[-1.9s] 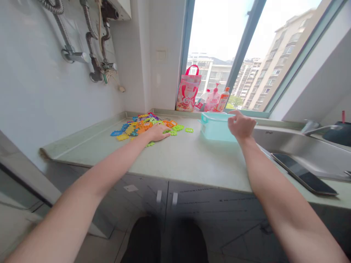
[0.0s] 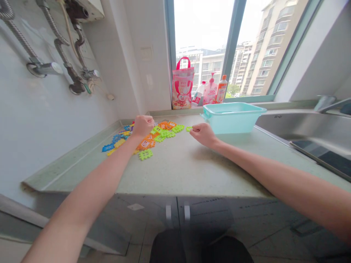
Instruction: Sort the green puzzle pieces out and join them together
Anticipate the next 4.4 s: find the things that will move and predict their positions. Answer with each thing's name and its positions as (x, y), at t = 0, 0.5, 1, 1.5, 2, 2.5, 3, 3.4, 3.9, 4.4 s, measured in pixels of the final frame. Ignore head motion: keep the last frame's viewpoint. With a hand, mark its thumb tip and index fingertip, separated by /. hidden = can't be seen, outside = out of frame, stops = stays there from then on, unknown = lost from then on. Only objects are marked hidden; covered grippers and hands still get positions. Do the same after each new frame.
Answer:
bunch of green puzzle pieces: (166, 134) (166, 134) (166, 134) (166, 134) (166, 134) (166, 134) (175, 137) (177, 136) (185, 140) (186, 141)
green square puzzle piece: (145, 155) (145, 155) (145, 155) (145, 155) (158, 154) (184, 147) hidden hidden hidden hidden
left hand: (152, 121)/(148, 127) (155, 125)/(155, 126) (149, 126)/(153, 128) (151, 138)/(144, 134) (162, 133)/(155, 127) (146, 128)/(146, 129) (163, 134)/(168, 133) (163, 135)/(165, 136) (170, 130)/(176, 126) (172, 130)/(167, 128)
right hand: (191, 132)/(200, 134) (189, 136)/(198, 136) (187, 139)/(196, 138) (186, 140)/(195, 141) (166, 156)/(163, 156) (176, 142)/(173, 136) (176, 142)/(175, 132) (178, 141)/(176, 134) (180, 140)/(179, 133) (181, 138)/(180, 131)

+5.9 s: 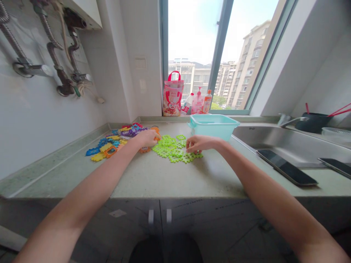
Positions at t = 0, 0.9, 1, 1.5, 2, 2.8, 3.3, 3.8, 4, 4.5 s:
left hand: (155, 141)/(160, 139) (154, 145)/(162, 143) (155, 145)/(163, 143) (160, 144)/(160, 139) (158, 145)/(161, 140) (170, 145)/(171, 142) (161, 146)/(165, 140) (157, 155)/(165, 146) (157, 153)/(162, 144) (158, 152)/(166, 144)
right hand: (186, 154)/(188, 151) (182, 145)/(181, 140) (180, 147)/(180, 142) (181, 148)/(180, 144) (182, 146)/(180, 143) (180, 148)/(179, 144) (187, 145)/(181, 140) (198, 153)/(194, 148) (190, 146)/(189, 141) (181, 156)/(179, 150)

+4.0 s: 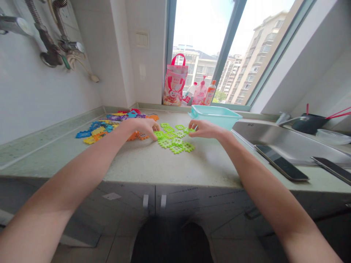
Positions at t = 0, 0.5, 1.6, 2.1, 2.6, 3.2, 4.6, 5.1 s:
bunch of green puzzle pieces: (173, 139) (170, 138) (167, 136) (168, 135) (170, 138) (175, 131) (169, 139) (175, 140)
bunch of green puzzle pieces: hidden hidden (177, 141) (179, 128) (184, 113) (182, 118) (190, 150) (192, 142)
left hand: (155, 140)/(160, 132) (156, 140)/(165, 132) (158, 141)/(162, 136) (159, 143)/(164, 134) (185, 138)/(181, 132) (178, 136)/(170, 134) (166, 142)/(174, 133) (177, 149)/(177, 142)
right hand: (189, 137)/(188, 131) (180, 145)/(178, 139) (178, 147)/(174, 140) (178, 132)/(180, 127) (185, 116)/(190, 112) (182, 124)/(185, 118) (197, 157)/(190, 149) (190, 149)/(190, 143)

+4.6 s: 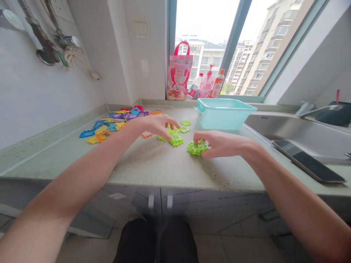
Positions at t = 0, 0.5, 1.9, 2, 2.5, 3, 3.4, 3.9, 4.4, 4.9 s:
bunch of green puzzle pieces: (174, 136) (181, 137) (166, 133) (169, 131) (172, 130) (175, 131) (175, 127) (176, 130) (186, 138) (187, 138)
bunch of green puzzle pieces: (197, 148) (199, 139) (197, 131) (194, 127) (186, 124) (185, 126) (188, 121) (183, 122) (196, 130) (197, 131)
left hand: (171, 140)/(180, 130) (182, 147)/(183, 139) (162, 142)/(167, 133) (164, 139)/(168, 130) (170, 139)/(174, 130) (177, 139)/(176, 129) (179, 133)/(177, 120) (182, 134)/(178, 125) (195, 145)/(189, 131) (194, 146)/(188, 124)
right hand: (205, 155)/(197, 147) (198, 147)/(197, 140) (194, 138)/(194, 131) (192, 131)/(193, 125) (181, 127)/(184, 122) (181, 131)/(184, 125) (183, 122)/(187, 117) (182, 126)/(180, 119) (194, 136)/(189, 126) (193, 136)/(191, 131)

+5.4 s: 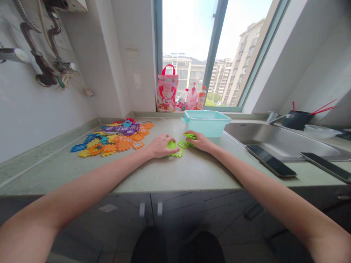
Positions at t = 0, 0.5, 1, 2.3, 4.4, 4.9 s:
bunch of green puzzle pieces: (174, 148) (177, 149) (176, 147) (170, 141) stops
left hand: (179, 150)/(176, 143) (184, 157)/(178, 145) (180, 154)/(177, 145) (177, 145)/(167, 144) stops
right hand: (186, 139)/(183, 136) (182, 146)/(179, 139) (183, 147)/(178, 140) (185, 147)/(181, 137) (194, 112)/(200, 116) unknown

